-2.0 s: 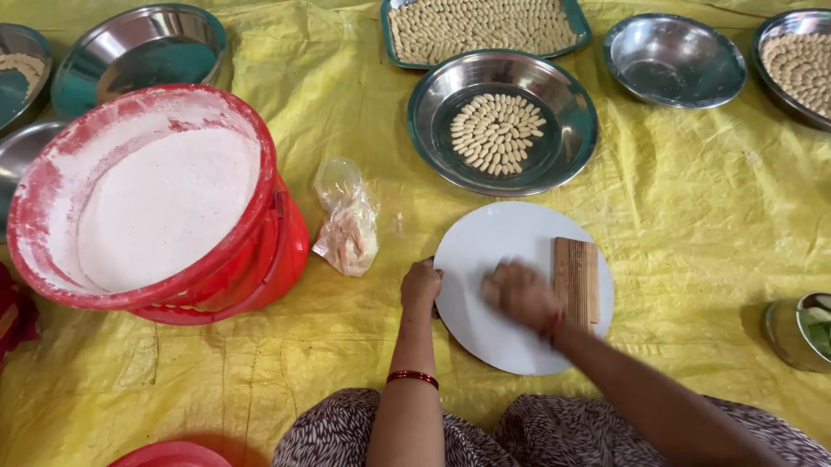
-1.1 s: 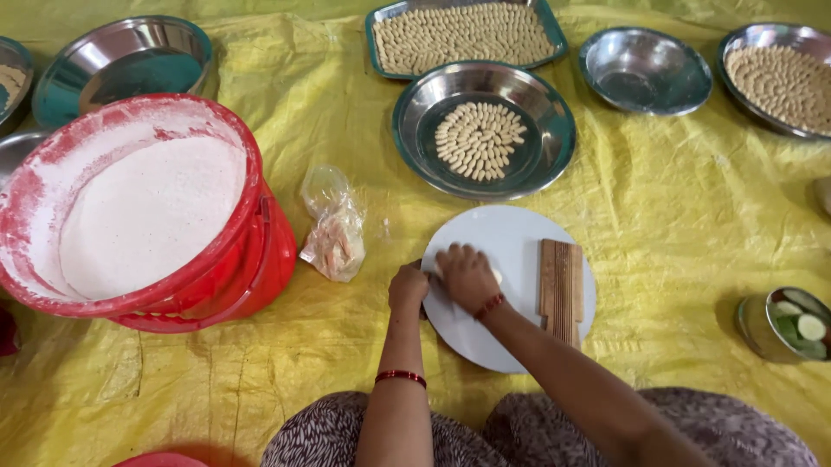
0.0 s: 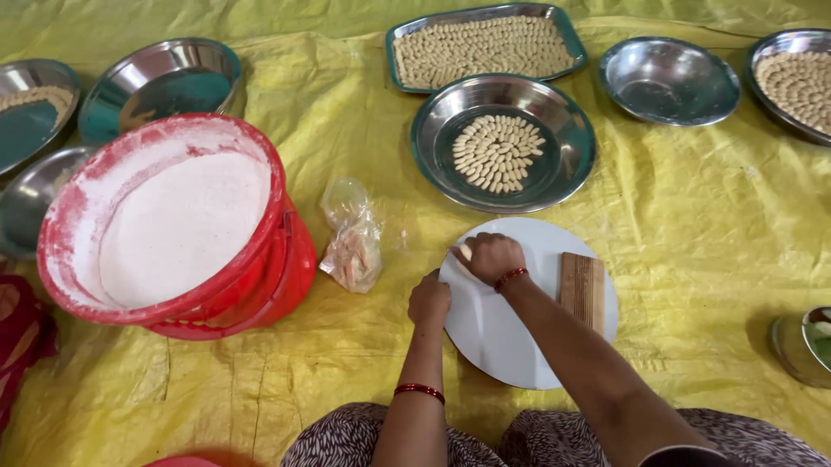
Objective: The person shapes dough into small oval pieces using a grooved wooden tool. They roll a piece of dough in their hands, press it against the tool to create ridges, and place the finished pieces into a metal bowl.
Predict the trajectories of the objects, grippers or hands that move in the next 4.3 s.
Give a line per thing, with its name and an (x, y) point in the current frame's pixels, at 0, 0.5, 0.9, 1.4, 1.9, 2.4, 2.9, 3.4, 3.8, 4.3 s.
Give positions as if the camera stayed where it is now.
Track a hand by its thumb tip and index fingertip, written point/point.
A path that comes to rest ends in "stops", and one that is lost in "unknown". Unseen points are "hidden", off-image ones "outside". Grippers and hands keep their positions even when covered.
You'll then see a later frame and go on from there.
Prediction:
large lump of pale dough: (466, 253) (559, 378) (477, 294) (501, 349) (463, 293) (516, 357) (478, 305) (495, 353) (488, 307) (521, 360)
left hand: (444, 283)/(441, 268) (476, 337)/(472, 324) (442, 300)/(437, 284) (445, 311)/(439, 300) (446, 310)/(441, 293) (446, 321)/(442, 308) (439, 335)/(434, 318) (443, 329)/(435, 311) (449, 335)/(444, 318) (443, 328)/(439, 315)
right hand: (452, 254)/(469, 253) (547, 374)/(561, 354) (457, 254)/(470, 263) (539, 390)/(515, 342) (474, 280)/(464, 279) (517, 371)/(531, 322) (479, 295)/(471, 290) (505, 377)/(509, 329) (494, 295)/(488, 286) (533, 355)/(532, 326)

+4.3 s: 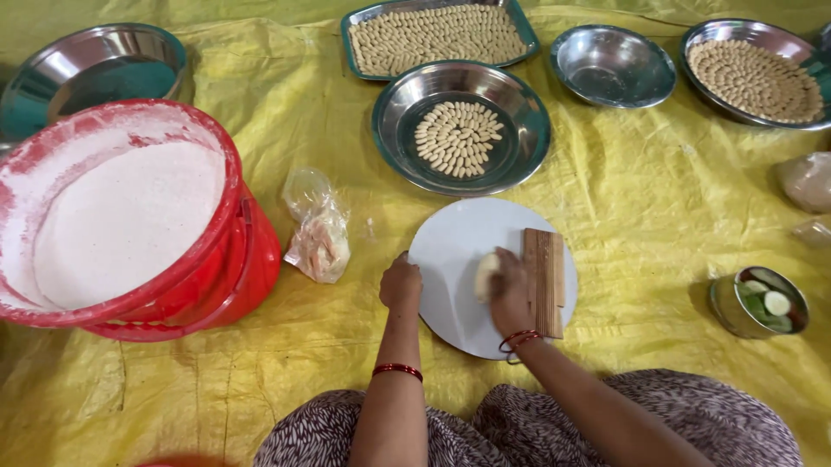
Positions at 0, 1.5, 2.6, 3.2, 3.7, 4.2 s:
large lump of pale dough: (487, 276) (438, 262) (438, 280) (445, 265) (447, 291) (445, 252)
left hand: (414, 265)/(409, 255) (400, 279)/(398, 265) (402, 290)/(397, 275) (408, 279)/(400, 265) (400, 280)/(400, 267) (425, 286)/(417, 261)
right hand: (497, 271)/(495, 244) (417, 240)/(434, 240) (442, 271)/(432, 255) (429, 269)/(444, 229) (443, 304)/(435, 289) (426, 256)/(453, 225)

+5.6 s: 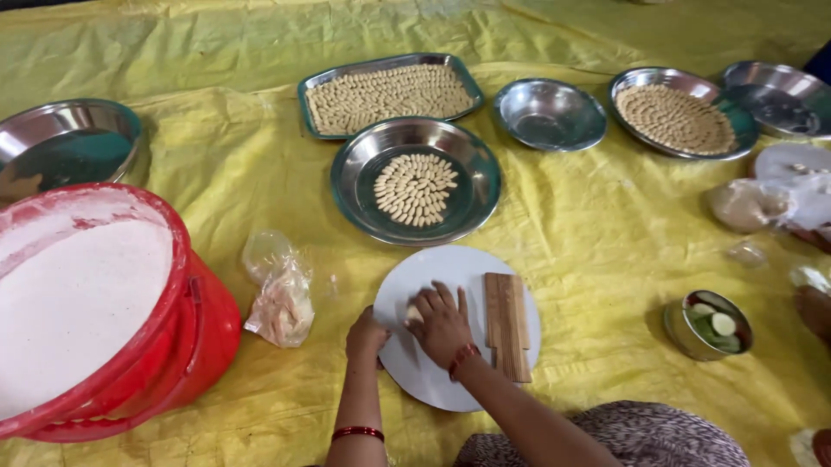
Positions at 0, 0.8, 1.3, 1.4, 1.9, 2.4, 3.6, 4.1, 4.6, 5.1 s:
large lump of pale dough: (415, 314) (416, 296) (456, 341) (437, 332) (416, 281) (421, 324) (417, 283) (439, 325) (416, 283) (468, 328)
left hand: (388, 327)/(379, 307) (379, 322)/(374, 307) (378, 330)/(375, 310) (385, 332)/(379, 307) (393, 324)/(385, 302) (383, 335)/(378, 306) (382, 323)/(379, 302) (378, 326)/(377, 307) (381, 333)/(381, 306) (417, 309)/(390, 289)
right hand: (409, 324)/(414, 306) (394, 274)/(412, 277) (458, 334)/(469, 315) (420, 342)/(445, 314) (400, 279)/(413, 264) (436, 334)/(431, 294) (410, 277)/(407, 272) (450, 363)/(428, 333) (391, 244)/(413, 199) (464, 346)/(469, 312)

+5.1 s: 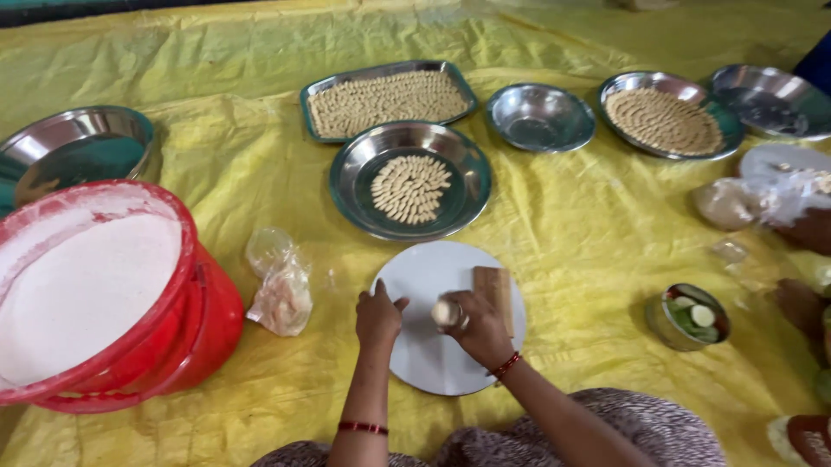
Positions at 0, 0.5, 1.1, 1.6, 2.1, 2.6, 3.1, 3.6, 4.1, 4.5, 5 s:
large lump of pale dough: (445, 313) (446, 304) (415, 282) (411, 288) (401, 286) (457, 311) (480, 292) (462, 295) (472, 304) (472, 302) (470, 319)
grooved wooden tool: (493, 297) (493, 297) (493, 297) (493, 297) (476, 313) (475, 320) stops
left hand: (401, 298)/(376, 279) (471, 307)/(451, 282) (441, 280)/(423, 265) (434, 280)/(418, 270) (401, 258)/(410, 265) (478, 317)/(472, 306) (497, 318)/(474, 291) (472, 312)/(469, 312) (490, 325)/(478, 316) (474, 336)/(463, 318) (479, 343)/(477, 340)
right hand: (442, 329)/(446, 297) (480, 263)/(508, 224) (546, 219)/(615, 192) (516, 236)/(580, 206) (441, 307)/(465, 268) (453, 256)/(437, 260) (518, 226)/(499, 261) (505, 253)/(462, 213) (508, 230)/(491, 271) (513, 231)/(484, 269) (496, 258)/(466, 273)

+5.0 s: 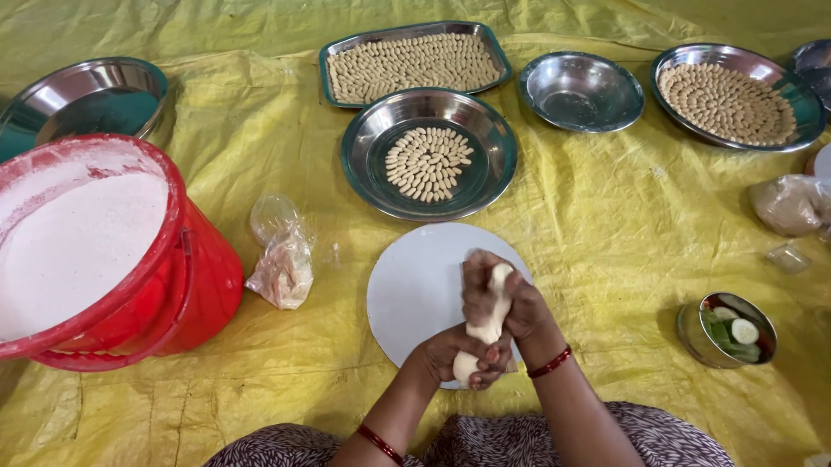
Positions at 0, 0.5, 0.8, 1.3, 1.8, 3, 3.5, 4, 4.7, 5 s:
large lump of pale dough: (484, 327) (488, 312) (437, 314) (439, 295) hidden (407, 297) (414, 299) (416, 302) (420, 304) (423, 307)
left hand: (492, 355)/(490, 350) (508, 330)/(492, 269) (386, 268)/(423, 219) (406, 276)/(420, 237) (393, 275)/(411, 236) (347, 257)/(405, 277) (362, 260)/(418, 280) (363, 261)/(418, 278) (369, 261)/(413, 286) (375, 262)/(417, 283)
right hand: (521, 260)/(484, 274) (532, 231)/(504, 271) (455, 302)/(462, 239) (443, 248)/(445, 186) (444, 213)/(449, 173) unknown

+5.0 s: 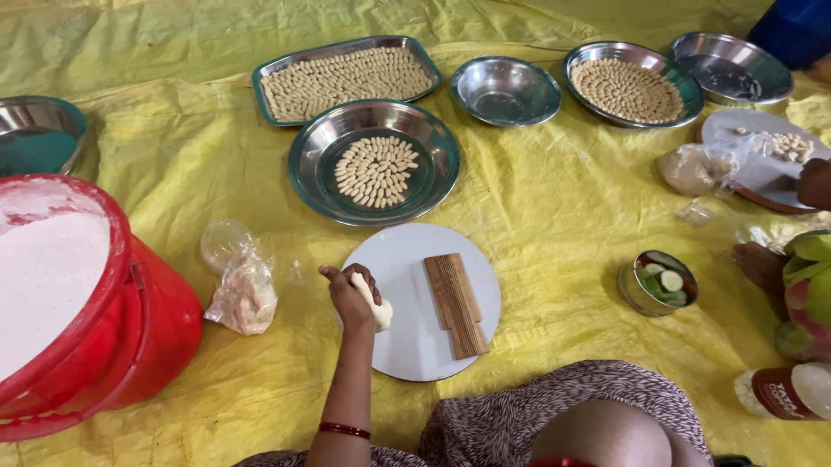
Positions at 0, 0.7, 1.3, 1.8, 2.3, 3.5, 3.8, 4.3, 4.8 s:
large lump of pale dough: (373, 304) (388, 306) (399, 307) (397, 320) (393, 321) (393, 310) (396, 323) stops
small oval dough piece: hidden hidden hidden (427, 271) hidden (461, 257) hidden hidden hidden
left hand: (317, 266)/(363, 281) (358, 259)/(393, 274) (385, 260)/(406, 263) (424, 273)/(423, 301) (422, 277)/(421, 302) (398, 260)/(410, 274) (417, 274)/(389, 259) (420, 278)/(427, 296) (417, 285)/(420, 297)
right hand: outside/(504, 376) (439, 314)/(444, 266) (419, 283)/(411, 259) (425, 278)/(423, 268) (422, 284)/(422, 278) (464, 249)/(481, 255) (427, 289)/(410, 265) (427, 277)/(422, 270) (433, 284)/(429, 281)

